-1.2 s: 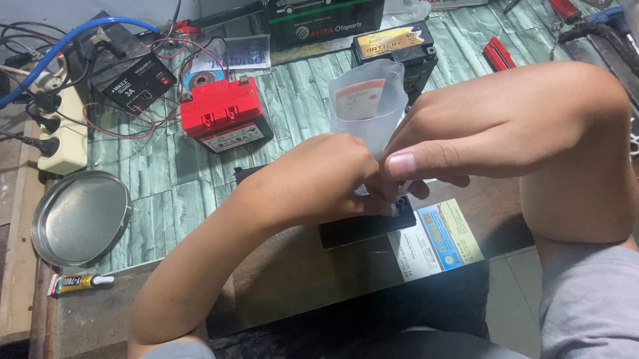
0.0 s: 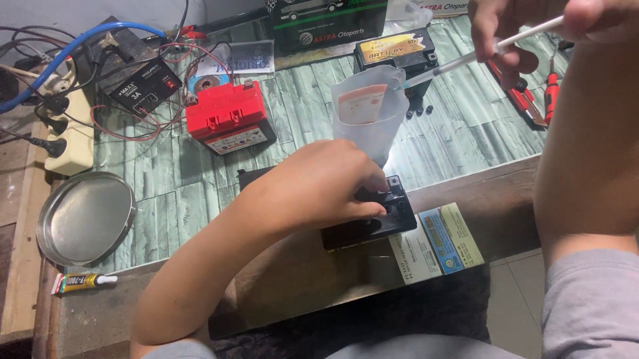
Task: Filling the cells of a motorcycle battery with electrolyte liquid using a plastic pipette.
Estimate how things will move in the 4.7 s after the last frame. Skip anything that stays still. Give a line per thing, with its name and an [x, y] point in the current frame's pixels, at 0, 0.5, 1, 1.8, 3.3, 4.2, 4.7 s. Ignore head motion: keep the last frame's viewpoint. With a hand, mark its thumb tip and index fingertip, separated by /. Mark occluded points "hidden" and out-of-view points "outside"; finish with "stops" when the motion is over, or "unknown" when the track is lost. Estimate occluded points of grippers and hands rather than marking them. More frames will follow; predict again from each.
thin plastic syringe pipette: hidden hidden [457, 41] [427, 171] [424, 189] stops
left hand: [379, 214]/[377, 196] [377, 218]/[378, 195] [370, 205]/[360, 190] [413, 190]/[414, 185] [407, 205]/[408, 204] [407, 193]/[391, 201] [408, 193]/[389, 200]

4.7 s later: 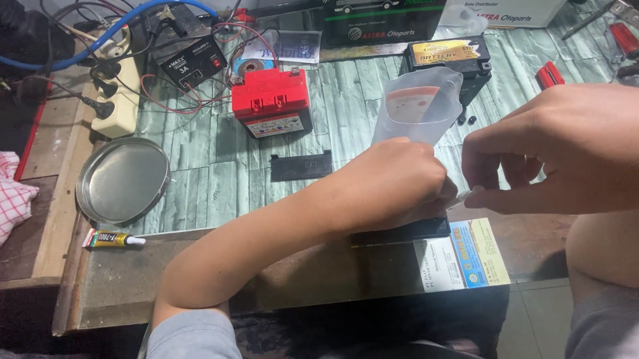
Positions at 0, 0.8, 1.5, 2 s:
thin plastic syringe pipette: [458, 199] [470, 190] [478, 191] [481, 185]
left hand: [444, 199]/[423, 204] [438, 200]/[413, 206] [422, 221]/[440, 185] [380, 257]/[390, 185]
right hand: [477, 203]/[493, 190] [490, 177]/[506, 174] [496, 185]/[479, 154] [482, 216]/[441, 143]

